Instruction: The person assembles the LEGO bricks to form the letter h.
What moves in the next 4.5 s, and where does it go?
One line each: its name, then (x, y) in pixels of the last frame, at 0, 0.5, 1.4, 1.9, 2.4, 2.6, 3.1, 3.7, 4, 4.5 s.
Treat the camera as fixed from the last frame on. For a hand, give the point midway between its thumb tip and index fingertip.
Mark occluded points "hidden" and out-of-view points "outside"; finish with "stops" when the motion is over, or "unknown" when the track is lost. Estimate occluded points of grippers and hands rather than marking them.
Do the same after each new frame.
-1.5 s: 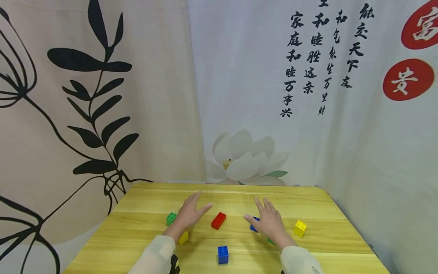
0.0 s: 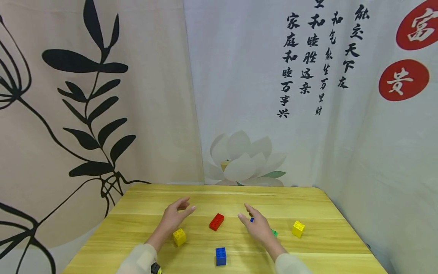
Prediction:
blue square brick: (220, 256) (220, 256) (220, 256) (220, 256) (220, 256) (220, 256) (221, 256) (221, 253) (222, 251) (219, 246)
left hand: (188, 202) (182, 208) (174, 219) (173, 226) (174, 232) (174, 234) (175, 235) (176, 236) (176, 236) (180, 233)
right hand: (238, 208) (234, 213) (228, 226) (224, 235) (221, 243) (221, 246) (218, 251) (219, 250) (218, 249) (216, 245)

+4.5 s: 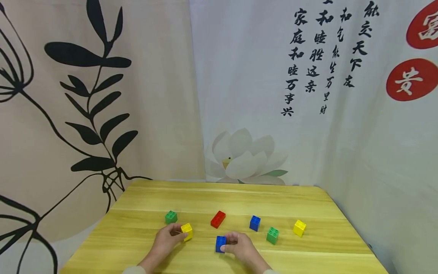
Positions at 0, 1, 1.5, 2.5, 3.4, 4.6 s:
yellow square brick: (187, 231) (204, 225) (214, 226) (219, 232) stops
left hand: (182, 230) (199, 223) (210, 224) (215, 230) stops

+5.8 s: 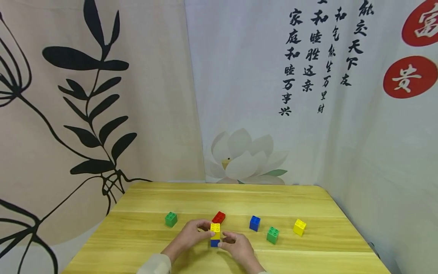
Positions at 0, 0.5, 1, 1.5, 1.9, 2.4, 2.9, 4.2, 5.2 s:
left hand: (211, 229) (210, 228) (209, 227) (207, 218) (211, 212) (219, 205) (228, 198) (249, 211) (250, 217)
right hand: (216, 238) (216, 238) (217, 239) (221, 238) (225, 233) (233, 222) (246, 211) (274, 218) (271, 231)

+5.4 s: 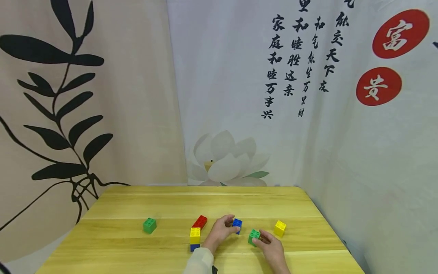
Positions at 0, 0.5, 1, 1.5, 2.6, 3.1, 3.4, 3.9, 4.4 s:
blue square brick: (237, 226) (237, 229) (237, 235) (237, 242) (237, 243) (238, 244) stops
green square brick: (254, 237) (254, 238) (254, 238) (255, 237) (243, 227) (240, 231) (239, 233) stops
left hand: (233, 221) (233, 225) (233, 232) (232, 239) stops
right hand: (252, 233) (252, 235) (252, 234) (252, 234) (240, 224) (237, 228) (236, 229) stops

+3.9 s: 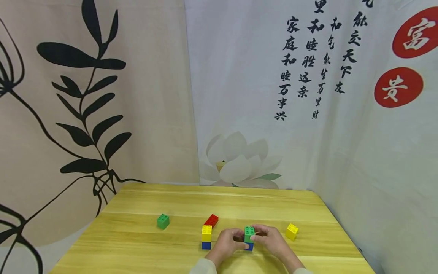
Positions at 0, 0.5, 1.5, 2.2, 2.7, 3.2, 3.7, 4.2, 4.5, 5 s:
left hand: (244, 241) (244, 241) (245, 241) (243, 238) (244, 238) (243, 224) (231, 201) (213, 199) (205, 204) (200, 211)

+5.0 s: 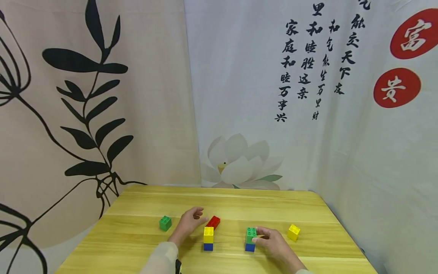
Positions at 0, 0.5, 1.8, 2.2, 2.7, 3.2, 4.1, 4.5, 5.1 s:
blue square brick: (250, 247) (250, 247) (250, 247) (250, 247) (249, 247) (249, 247) (245, 247) (237, 248) (230, 247)
green square brick: (251, 235) (251, 235) (251, 235) (251, 235) (251, 235) (250, 235) (246, 235) (239, 236) (231, 235)
long red brick: (214, 222) (214, 222) (212, 221) (211, 221) (209, 220) (205, 212) (208, 207) (209, 209) (212, 213)
left hand: (202, 213) (203, 217) (203, 223) (203, 224) (201, 221) (199, 214) (201, 208) (201, 209) (204, 213)
right hand: (249, 234) (250, 233) (249, 233) (250, 233) (249, 233) (249, 233) (244, 233) (236, 233) (228, 233)

